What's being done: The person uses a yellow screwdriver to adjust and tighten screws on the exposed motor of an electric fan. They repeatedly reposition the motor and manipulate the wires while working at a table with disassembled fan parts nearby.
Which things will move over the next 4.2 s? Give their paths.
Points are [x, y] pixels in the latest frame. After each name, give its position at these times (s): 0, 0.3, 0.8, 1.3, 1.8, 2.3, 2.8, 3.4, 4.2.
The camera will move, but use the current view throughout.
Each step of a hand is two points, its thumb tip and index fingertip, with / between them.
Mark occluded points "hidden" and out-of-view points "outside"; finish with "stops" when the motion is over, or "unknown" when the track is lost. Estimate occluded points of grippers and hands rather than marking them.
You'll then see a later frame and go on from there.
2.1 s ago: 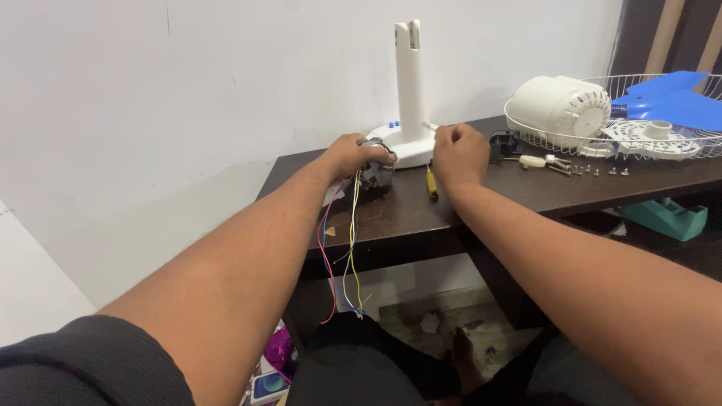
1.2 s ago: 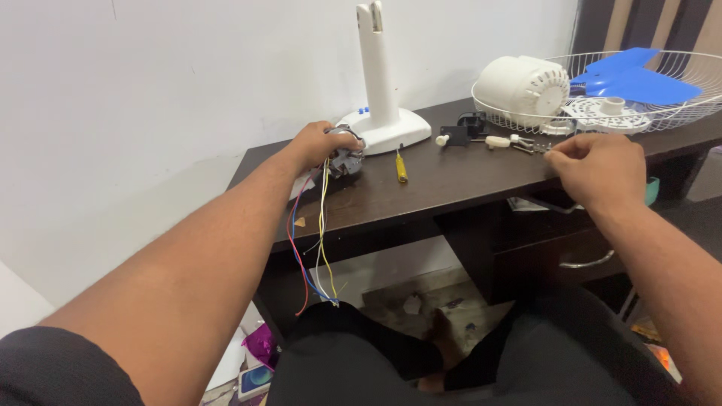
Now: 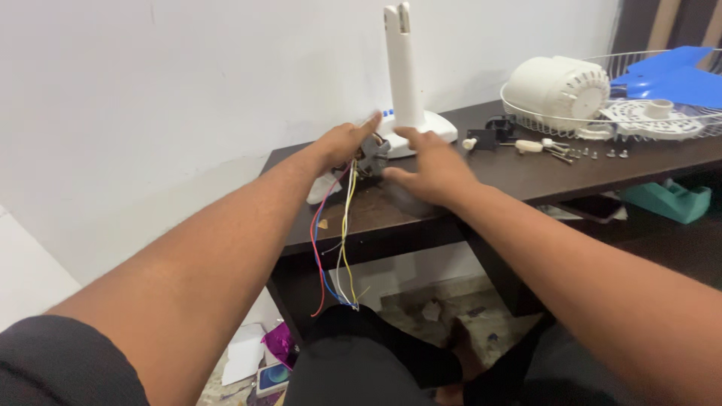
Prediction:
grey fan motor with colored wires: [370, 156] [359, 154] [362, 154] [361, 155] [360, 154] [368, 151] [373, 151] [380, 154] [384, 148]
left hand: [378, 117]/[372, 142] [358, 96]/[356, 121] [375, 189]/[342, 149] [350, 166]/[344, 160] [334, 156]/[343, 143] [356, 171]/[352, 153] [371, 159]/[367, 150] [389, 147]/[387, 122] [391, 151]/[383, 129]
right hand: [386, 171]/[395, 128] [376, 161]/[368, 130] [380, 163]/[372, 127] [381, 163]/[372, 128] [383, 162]/[372, 125] [383, 161]/[374, 125] [386, 159]/[378, 124] [388, 156]/[396, 126] [401, 163]/[396, 130]

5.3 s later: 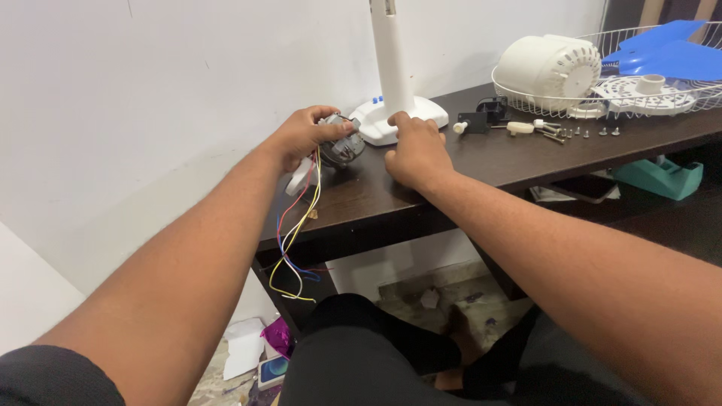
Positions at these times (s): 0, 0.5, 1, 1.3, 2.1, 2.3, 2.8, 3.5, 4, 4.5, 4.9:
grey fan motor with colored wires: [341, 141] [329, 133] [323, 124] [317, 123] [350, 134] [351, 135] [356, 135] [368, 139] [362, 138] stops
yellow screwdriver: hidden hidden [386, 157] [385, 158] [397, 137] [398, 133] [402, 131] [410, 147] [404, 150] [395, 156] [396, 153]
left hand: [351, 127]/[346, 118] [329, 113]/[325, 102] [317, 98]/[311, 93] [298, 100]/[302, 98] [350, 115]/[342, 106] [357, 119]/[346, 107] [359, 120]/[352, 108] [381, 134]/[366, 111] [372, 129]/[357, 113] stops
right hand: [396, 155]/[394, 123] [400, 158]/[393, 141] [391, 160]/[388, 144] [394, 156]/[395, 156] [378, 138]/[391, 142] [382, 132]/[394, 137] [386, 127]/[398, 146] [395, 145]/[403, 157] [392, 156]/[398, 155] [392, 140]/[403, 153] [386, 154]/[397, 154]

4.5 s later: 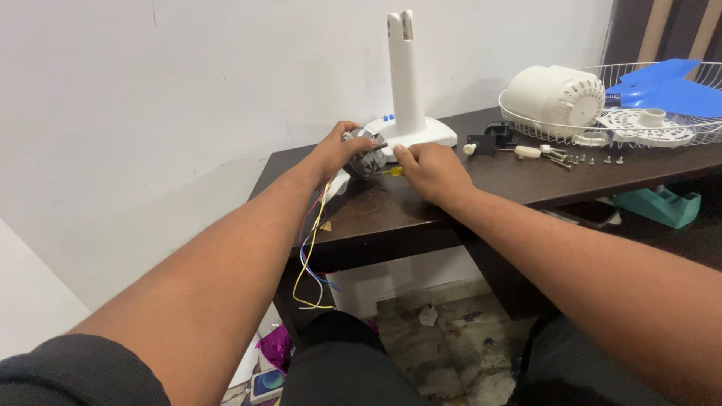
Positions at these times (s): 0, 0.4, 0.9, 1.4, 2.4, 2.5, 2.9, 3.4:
yellow screwdriver: [397, 171] [398, 168] [395, 171] [396, 169] [404, 166] [409, 162] [398, 169] [399, 167]
right hand: [394, 155]/[405, 169] [389, 169]/[399, 169] [393, 161]/[404, 170] [397, 152]/[397, 167] [397, 162]/[406, 165] [394, 165]/[404, 164] [398, 159]/[405, 169] [399, 149]/[404, 172]

